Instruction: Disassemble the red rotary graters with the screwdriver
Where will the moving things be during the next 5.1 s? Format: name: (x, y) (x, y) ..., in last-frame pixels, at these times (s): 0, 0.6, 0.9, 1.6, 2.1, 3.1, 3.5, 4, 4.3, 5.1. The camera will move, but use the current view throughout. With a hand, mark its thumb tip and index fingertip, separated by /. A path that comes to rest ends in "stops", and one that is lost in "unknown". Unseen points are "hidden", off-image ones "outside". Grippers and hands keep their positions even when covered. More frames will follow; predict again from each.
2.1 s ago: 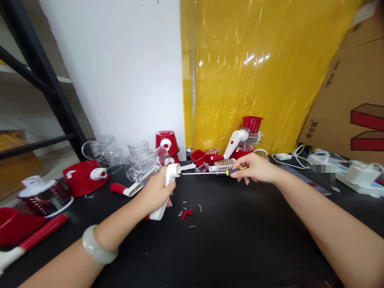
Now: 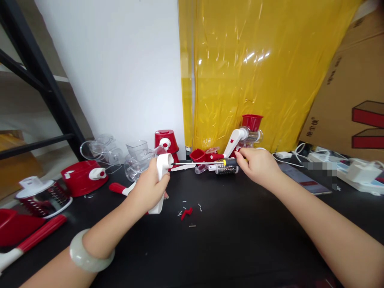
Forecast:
right hand: (235, 154)/(242, 163) (247, 155)/(241, 150) (238, 150)/(242, 158) (242, 150)/(241, 152) (242, 151)/(239, 148) (239, 151)/(241, 145) (243, 146)/(242, 154) (251, 145)/(239, 144) (241, 150)/(244, 143) (253, 141)/(244, 139)

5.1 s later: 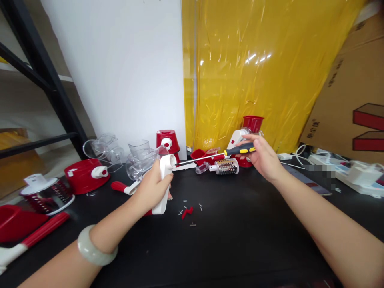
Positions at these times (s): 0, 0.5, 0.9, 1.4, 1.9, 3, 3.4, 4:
left hand: (173, 175)/(169, 170) (174, 175)/(170, 171) (173, 176)/(169, 171) (174, 176)/(170, 171) (174, 177)/(172, 172) (174, 179)/(170, 175) (176, 180)/(172, 176) (177, 184)/(176, 178)
right hand: (254, 142)/(245, 140) (250, 144)/(248, 136) (243, 150)/(248, 138) (246, 149)/(248, 138) (242, 150)/(244, 142) (237, 153)/(238, 147) (237, 152)/(237, 155) (240, 152)/(242, 148)

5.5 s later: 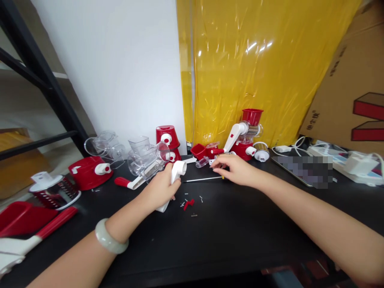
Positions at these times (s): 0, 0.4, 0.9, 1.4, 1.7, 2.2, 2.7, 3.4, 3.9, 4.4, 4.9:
white crank handle with red grip: (170, 185) (171, 184) (172, 183) (174, 184) (174, 184) (174, 185) (173, 184) (171, 184) (170, 183) (166, 178) (166, 177)
black and yellow screwdriver: (218, 178) (220, 178) (220, 178) (220, 178) (220, 178) (220, 178) (220, 178) (220, 178) (220, 177) (226, 161) (223, 151)
small metal screw: hidden hidden (186, 168) (187, 168) (188, 168) (188, 168) (188, 168) (196, 186) (203, 189) stops
left hand: (179, 179)/(178, 173) (180, 178)/(179, 172) (181, 178)/(179, 172) (183, 178)/(181, 173) (183, 179)/(181, 172) (183, 179)/(181, 174) (182, 178)/(181, 172) (187, 175)/(179, 173) (184, 172)/(182, 171) (178, 163)/(175, 165) (168, 156)/(170, 166)
right hand: (215, 169)/(212, 169) (186, 170)/(185, 170) (188, 172)/(188, 172) (187, 173)/(190, 172) (189, 172)/(191, 172) (189, 172)/(189, 173) (190, 171)/(191, 171) (197, 188)/(197, 188) (232, 179)/(228, 172) (236, 164)/(235, 162) (237, 155)/(234, 150)

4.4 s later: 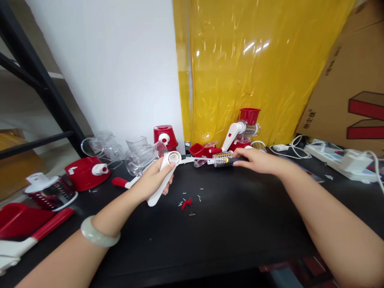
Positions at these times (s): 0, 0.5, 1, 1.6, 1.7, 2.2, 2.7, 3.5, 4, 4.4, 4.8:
black and yellow screwdriver: (224, 161) (220, 151) (220, 152) (221, 152) (220, 152) (217, 156) (217, 160) stops
left hand: (176, 163)/(173, 166) (166, 156)/(168, 167) (167, 156)/(169, 167) (166, 155)/(169, 167) (166, 156)/(169, 167) (169, 161)/(170, 169) (168, 163)/(169, 171) stops
right hand: (234, 164)/(233, 161) (234, 155)/(232, 150) (235, 156)/(231, 150) (236, 156)/(231, 150) (236, 156)/(231, 150) (234, 157)/(228, 146) (233, 158)/(233, 156) (238, 145)/(240, 155) (237, 154)/(248, 154) (244, 135)/(239, 150) (239, 154)/(243, 155)

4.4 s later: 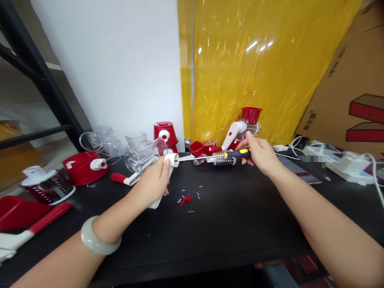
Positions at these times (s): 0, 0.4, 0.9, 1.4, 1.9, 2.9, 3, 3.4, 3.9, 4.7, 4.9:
black and yellow screwdriver: (221, 155) (221, 157) (222, 157) (228, 154) (221, 155) (222, 154) (222, 154) (223, 154) (230, 152) (227, 154) (224, 152)
right hand: (245, 134)/(239, 149) (240, 152)/(244, 154) (239, 142)/(247, 160) (243, 158)/(251, 144) (241, 144)/(245, 149) (243, 155)/(241, 149) (245, 154)/(242, 146) (240, 152)/(242, 151) (266, 151)/(262, 126) (257, 140)/(251, 146) (250, 146)/(250, 141)

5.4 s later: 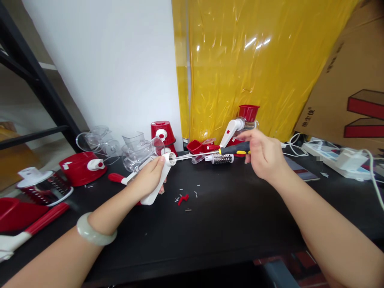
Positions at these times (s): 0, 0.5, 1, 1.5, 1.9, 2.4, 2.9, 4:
right hand: (248, 140)/(238, 139) (241, 144)/(245, 131) (239, 148)/(242, 137) (243, 144)/(244, 135) (248, 141)/(242, 134) (253, 142)/(244, 132) (247, 147)/(247, 128) (240, 149)/(244, 140)

